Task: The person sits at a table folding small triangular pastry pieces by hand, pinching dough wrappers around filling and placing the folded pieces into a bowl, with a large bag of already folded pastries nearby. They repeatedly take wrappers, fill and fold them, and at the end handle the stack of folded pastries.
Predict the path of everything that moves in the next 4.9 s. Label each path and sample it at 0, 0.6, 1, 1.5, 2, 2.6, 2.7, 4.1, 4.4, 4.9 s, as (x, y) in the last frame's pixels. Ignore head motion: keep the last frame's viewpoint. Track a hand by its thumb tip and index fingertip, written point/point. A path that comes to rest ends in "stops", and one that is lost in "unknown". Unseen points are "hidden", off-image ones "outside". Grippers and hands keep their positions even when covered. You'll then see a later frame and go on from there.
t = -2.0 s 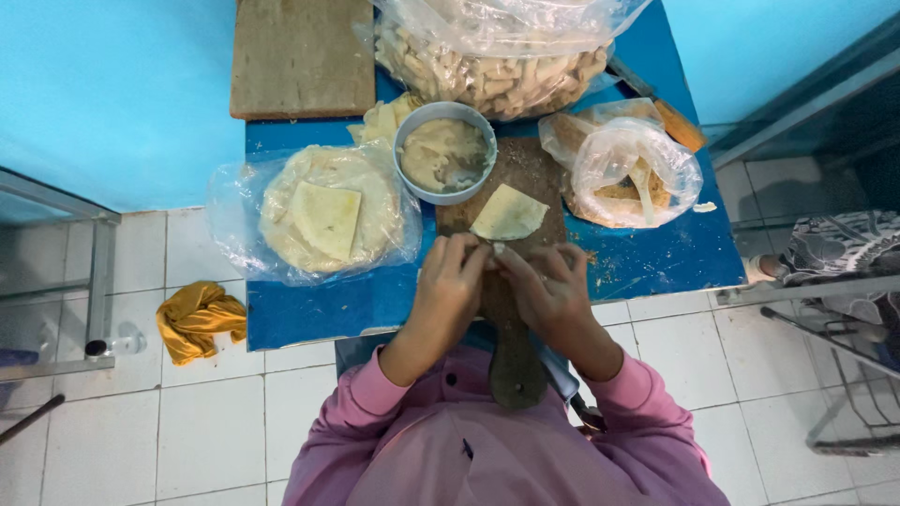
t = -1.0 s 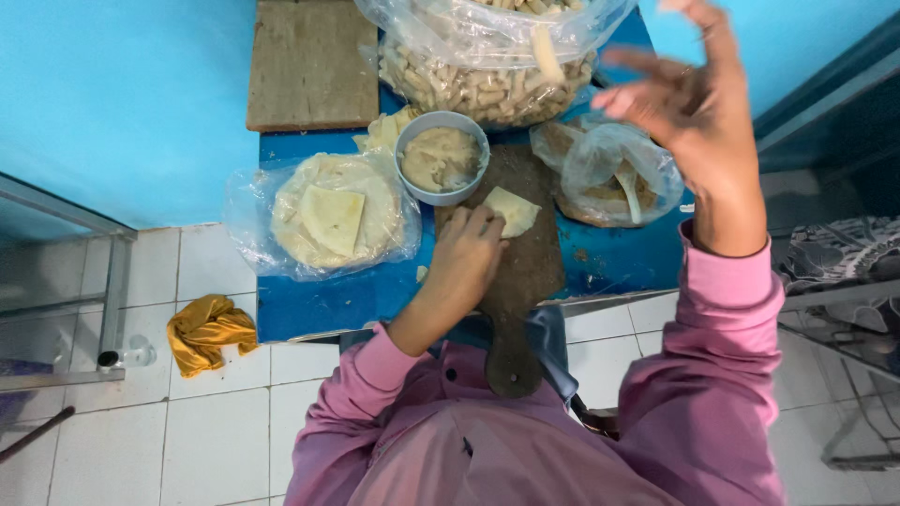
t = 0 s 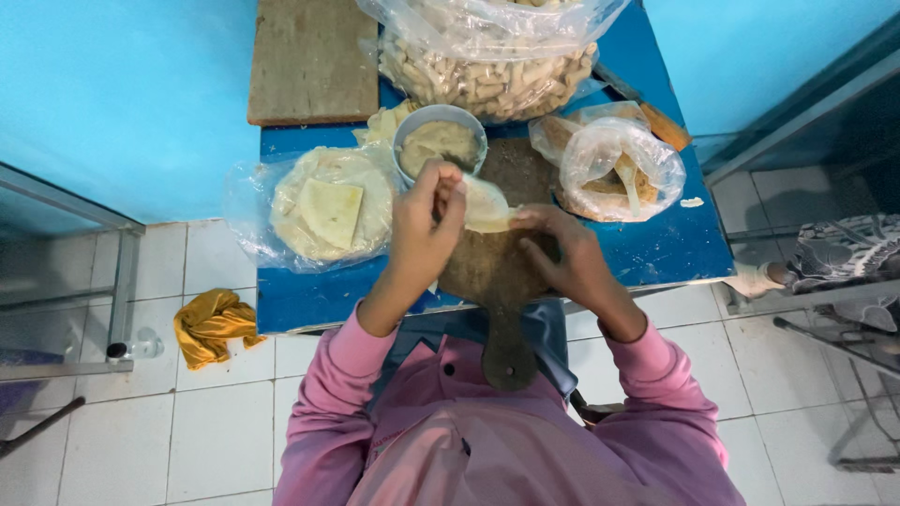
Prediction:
thin pastry wrapper: (484, 205) (501, 248) (506, 276) (499, 282) (503, 282) (539, 269) (553, 260) (505, 281) stops
small plastic spoon: (629, 180) (629, 180) (629, 180) (629, 180) (629, 180) (633, 178) (636, 176) (558, 259) (527, 275) (541, 265)
left hand: (459, 189)/(458, 180) (493, 259)/(501, 237) (471, 305)/(486, 287) (471, 311)/(481, 294) (469, 311)/(481, 289) (529, 261)/(543, 240) (544, 261)/(556, 234) (467, 297)/(474, 283) (469, 295)/(477, 283) (481, 294)/(486, 276)
right hand: (526, 243)/(524, 216) (526, 250)/(536, 220) (523, 296)/(518, 262) (507, 302)/(506, 263) (542, 274)/(542, 241) (638, 206)/(656, 182) (645, 196)/(663, 172) (612, 257)/(618, 234) (583, 288)/(588, 270) (602, 270)/(609, 252)

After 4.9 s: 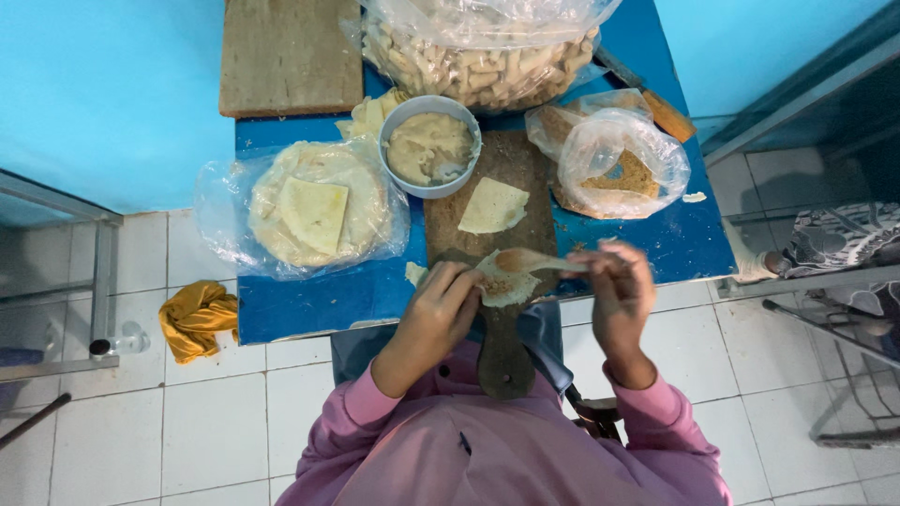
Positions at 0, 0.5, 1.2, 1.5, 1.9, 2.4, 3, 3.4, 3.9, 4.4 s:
thin pastry wrapper: (505, 281) (508, 279) (502, 276) (501, 270) (498, 271) (498, 270) (496, 269) (497, 265) (494, 262) (494, 257)
small plastic spoon: (537, 261) (619, 177) stops
left hand: (475, 293)/(480, 275) (487, 298)/(493, 284) (489, 303)/(499, 283) (490, 300)/(499, 275) (494, 306)/(494, 289) (490, 295)/(495, 282) (487, 302)/(493, 287) (491, 288)/(500, 269) (480, 283)/(490, 273) (476, 275)/(489, 254)
right hand: (599, 264)/(607, 247) (611, 225)/(639, 203) (519, 290)/(536, 251) (507, 296)/(519, 267) (517, 311)/(504, 285) (512, 294)/(513, 274) (508, 297)/(506, 263) (512, 285)/(506, 240) (506, 288)/(499, 253) (507, 274)/(499, 250)

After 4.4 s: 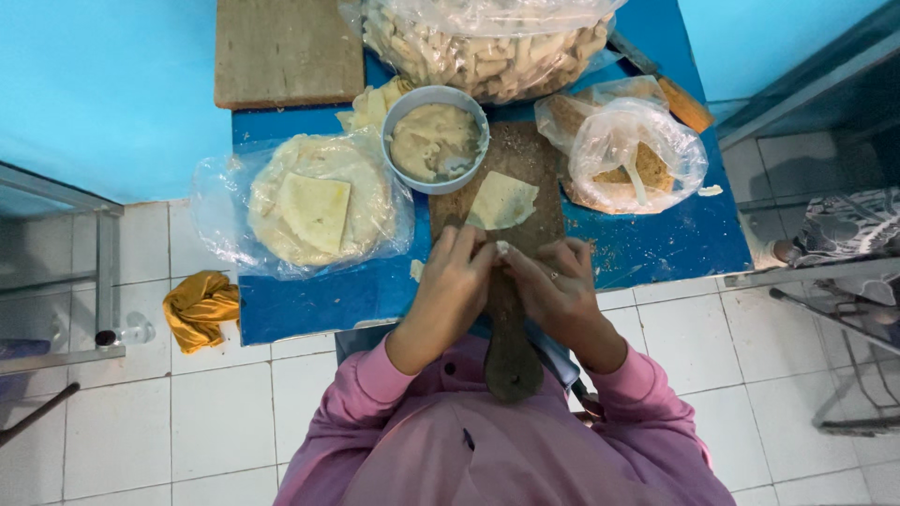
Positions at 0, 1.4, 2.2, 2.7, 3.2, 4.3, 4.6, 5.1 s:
thin pastry wrapper: (502, 201) (504, 193) (548, 246) (523, 258) (511, 263) (503, 269) stops
small plastic spoon: (633, 170) hidden (627, 158) (643, 166) (637, 175) (532, 259) (527, 261) (573, 235)
left hand: (482, 269)/(495, 249) (473, 217)/(473, 195) (514, 275)/(543, 232) (488, 270)/(513, 229) (474, 278)/(500, 230) (477, 273)/(476, 249) (489, 271)/(481, 251) (480, 276)/(479, 249)
right hand: (514, 269)/(506, 246) (625, 149)/(636, 119) (632, 184)/(651, 155) (652, 171)/(672, 150) (667, 177)/(688, 157) (577, 268)/(597, 253) (577, 270)/(597, 259) (634, 238)/(652, 224)

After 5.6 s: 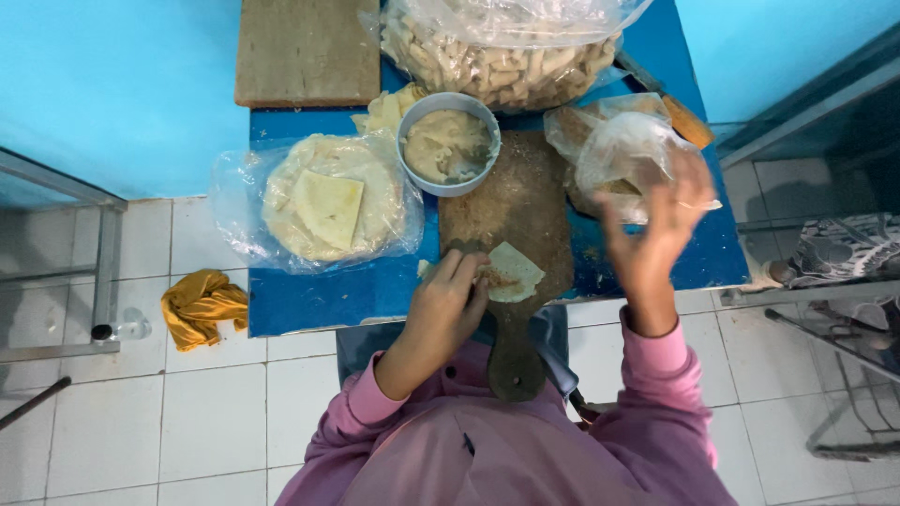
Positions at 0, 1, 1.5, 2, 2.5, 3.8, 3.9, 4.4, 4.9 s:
small plastic spoon: (595, 228) (645, 185) stops
right hand: (597, 195)/(635, 164) (498, 172)/(501, 173) (504, 167)/(494, 146) (510, 155)/(494, 155) (505, 162)/(490, 139) (523, 287)/(522, 244) (534, 279)/(541, 242) (531, 281)/(547, 234) (517, 286)/(540, 256)

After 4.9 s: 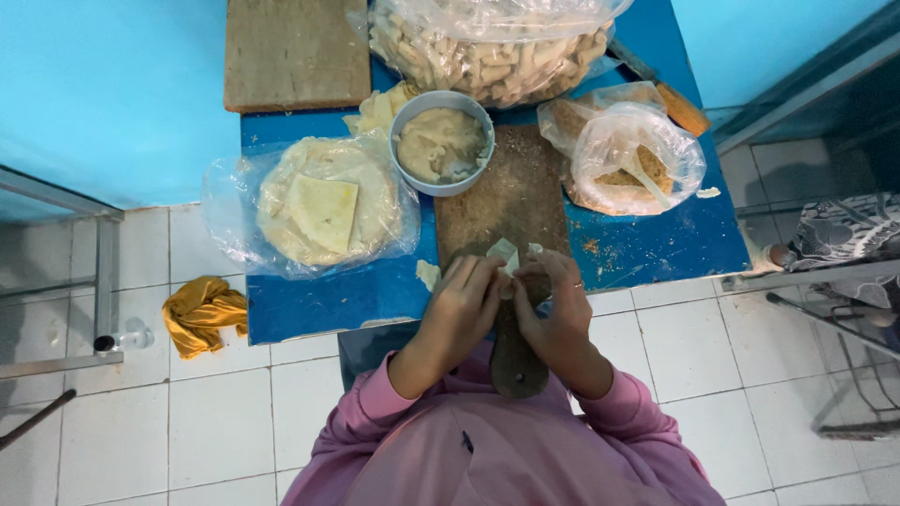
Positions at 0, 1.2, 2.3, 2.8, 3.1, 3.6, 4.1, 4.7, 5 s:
thin pastry wrapper: (503, 261) (503, 261) (500, 256) (501, 250) (501, 247) (498, 230) (485, 264) hidden hidden
left hand: (499, 282)/(502, 264) (495, 292)/(504, 276) (493, 278)/(500, 267) (485, 272)/(494, 258) (483, 259)/(490, 242) (455, 256)/(449, 231) (486, 281)/(454, 225) (371, 246)/(343, 215) (377, 256)/(339, 207)
right hand: (517, 282)/(539, 251) (519, 288)/(525, 262) (515, 273)/(515, 245) (515, 271)/(507, 248) (516, 267)/(505, 239) (506, 242)/(513, 191) (498, 280)/(473, 217) (589, 142)/(617, 47) (589, 238)/(616, 177)

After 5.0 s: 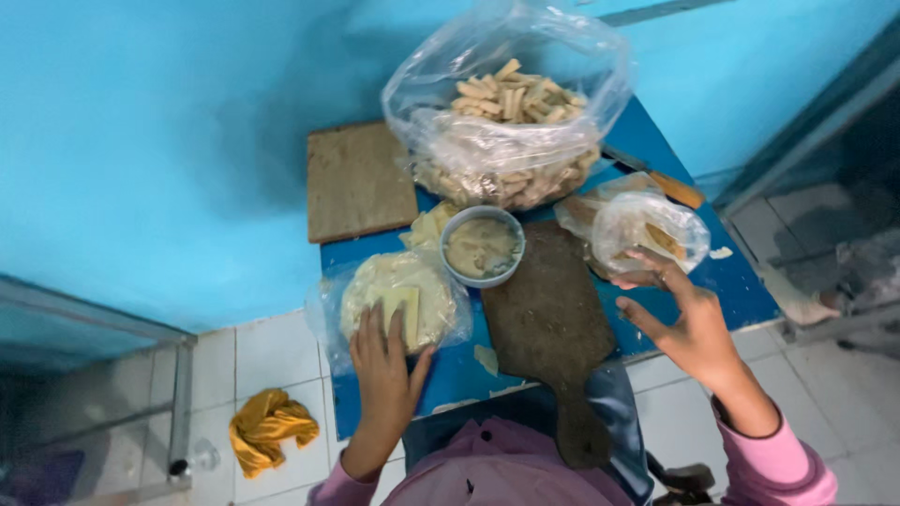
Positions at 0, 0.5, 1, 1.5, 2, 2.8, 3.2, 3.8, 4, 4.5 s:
thin pastry wrapper: hidden hidden hidden hidden hidden (494, 287) (531, 299) (533, 274) (540, 279) (540, 279)
thin pastry wrapper: (398, 312) (398, 312) (398, 312) (403, 305) (409, 305) (486, 316) (519, 325) (467, 350) (501, 344) (539, 327)
left hand: (432, 347)/(397, 308) (398, 340)/(357, 312) (395, 315)/(357, 294) (388, 296)/(374, 285) (384, 276)/(379, 266) (459, 298)/(476, 286) (505, 312)/(496, 296) (458, 326)/(459, 310) (491, 327)/(491, 312) (534, 328)/(534, 306)
right hand: (622, 306)/(633, 250) (566, 302)/(549, 254) (545, 324)/(529, 282) (575, 325)/(571, 283) (584, 319)/(577, 283) (485, 318)/(493, 245) (543, 303)/(556, 241) (544, 289)/(531, 251) (548, 323)/(552, 274) (550, 332)/(567, 281)

